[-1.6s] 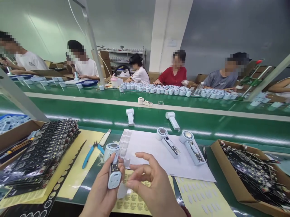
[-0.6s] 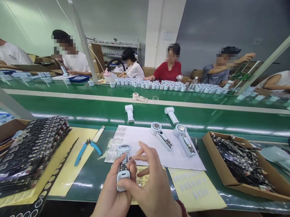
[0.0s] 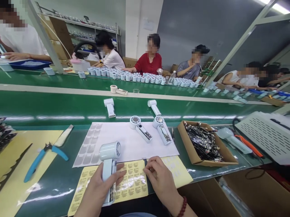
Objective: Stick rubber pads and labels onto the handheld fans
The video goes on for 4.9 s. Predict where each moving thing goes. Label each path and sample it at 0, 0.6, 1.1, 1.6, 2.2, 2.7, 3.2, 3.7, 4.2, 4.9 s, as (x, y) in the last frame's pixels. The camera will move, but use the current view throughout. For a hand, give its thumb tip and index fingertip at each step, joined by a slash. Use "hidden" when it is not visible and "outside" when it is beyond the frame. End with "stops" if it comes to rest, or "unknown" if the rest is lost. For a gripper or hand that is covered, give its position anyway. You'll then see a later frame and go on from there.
light blue handheld fan: (109, 171) (108, 170) (106, 157) (99, 153) (96, 140) (91, 104) (96, 106) stops
light blue handheld fan: (141, 128) (141, 128) (141, 128) (141, 128) (141, 128) (141, 128) (140, 126) (46, 149) (54, 184) (83, 175)
gray rubber pad: hidden hidden hidden hidden hidden hidden hidden hidden (86, 170) (84, 195)
small clear printed label: hidden (142, 174) (109, 177) (103, 169) (102, 154) hidden hidden hidden hidden hidden
left hand: (123, 168)/(117, 162) (121, 168)/(115, 161) (103, 148)/(113, 148) (97, 145)/(105, 141) (99, 137)/(107, 135) (94, 100)/(92, 100) (135, 126)/(136, 114) (30, 143)/(46, 128) (60, 171)/(66, 167) (89, 159)/(88, 160)
right hand: (146, 169)/(146, 174) (145, 171)/(145, 176) (114, 178)/(117, 180) (107, 168)/(109, 170) (96, 171)/(113, 130) (95, 165)/(90, 150) unknown

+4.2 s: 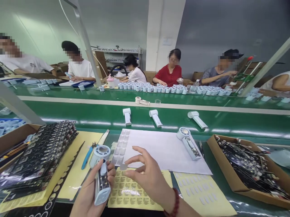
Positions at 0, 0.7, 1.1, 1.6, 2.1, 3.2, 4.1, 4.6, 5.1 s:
light blue handheld fan: (101, 174) (120, 172) (122, 171) (143, 174) (145, 177) (138, 153) (132, 127) (129, 115) (129, 115)
light blue handheld fan: (188, 142) (188, 142) (188, 142) (188, 142) (188, 142) (188, 142) (164, 135) (111, 158) (105, 165)
gray rubber pad: (123, 167) (126, 186) (126, 184) (140, 198) hidden hidden hidden hidden hidden
small clear printed label: hidden hidden hidden hidden (169, 188) (136, 171) hidden hidden hidden
left hand: (105, 164)/(109, 162) (124, 158)/(124, 159) (124, 158)/(125, 161) (144, 164)/(145, 166) (156, 178)/(149, 170) (137, 148)/(140, 146) unknown
right hand: (124, 171)/(130, 148) (129, 186)/(133, 159) (127, 185)/(131, 160) (160, 162)/(155, 153) (173, 188)/(172, 193) (140, 172)/(140, 176) (166, 143)/(173, 131) (129, 134)/(128, 127) (127, 128)/(129, 126)

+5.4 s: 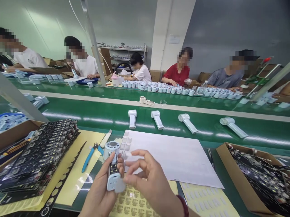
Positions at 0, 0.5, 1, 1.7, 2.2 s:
light blue handheld fan: (113, 165) (121, 171) (125, 176) (138, 182) (139, 181)
gray rubber pad: (119, 185) (126, 192) (128, 192) hidden hidden
small clear printed label: hidden hidden hidden (177, 213) outside
left hand: (116, 158)/(119, 154) (126, 160)/(127, 161) (128, 165)/(128, 165) (152, 182)/(145, 173) (149, 176)/(147, 171)
right hand: (124, 174)/(130, 154) (129, 193)/(134, 167) (127, 197)/(136, 162) (180, 207)/(180, 212) (181, 216)/outside

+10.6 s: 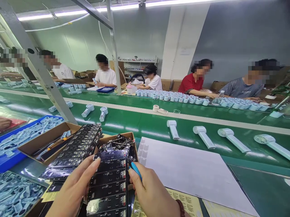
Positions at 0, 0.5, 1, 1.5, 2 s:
blue-handled cutting pliers: (135, 169) (132, 161) (127, 171) (129, 171) (129, 166)
black circuit board panel: (108, 187) (103, 181) (107, 180) (106, 170) (109, 159)
left hand: (101, 156)/(103, 154) (107, 149)/(110, 151) (107, 152)/(109, 150) (109, 152)/(107, 148) (107, 158)/(105, 148)
right hand: (127, 168)/(127, 181) (123, 146)/(125, 159) (125, 151)/(124, 168) (122, 159)/(125, 176) (125, 151)/(125, 164)

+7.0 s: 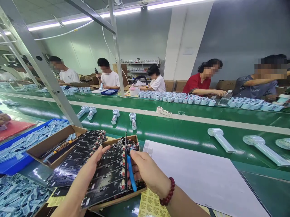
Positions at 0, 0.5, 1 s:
blue-handled cutting pliers: (130, 167) (132, 178) (129, 182)
black circuit board panel: (107, 175) (111, 170) (110, 168)
left hand: (108, 148)/(113, 149) (108, 157)/(107, 154) (113, 158)/(110, 150)
right hand: (127, 145)/(125, 163) (125, 160)/(128, 180) (130, 162)/(124, 182)

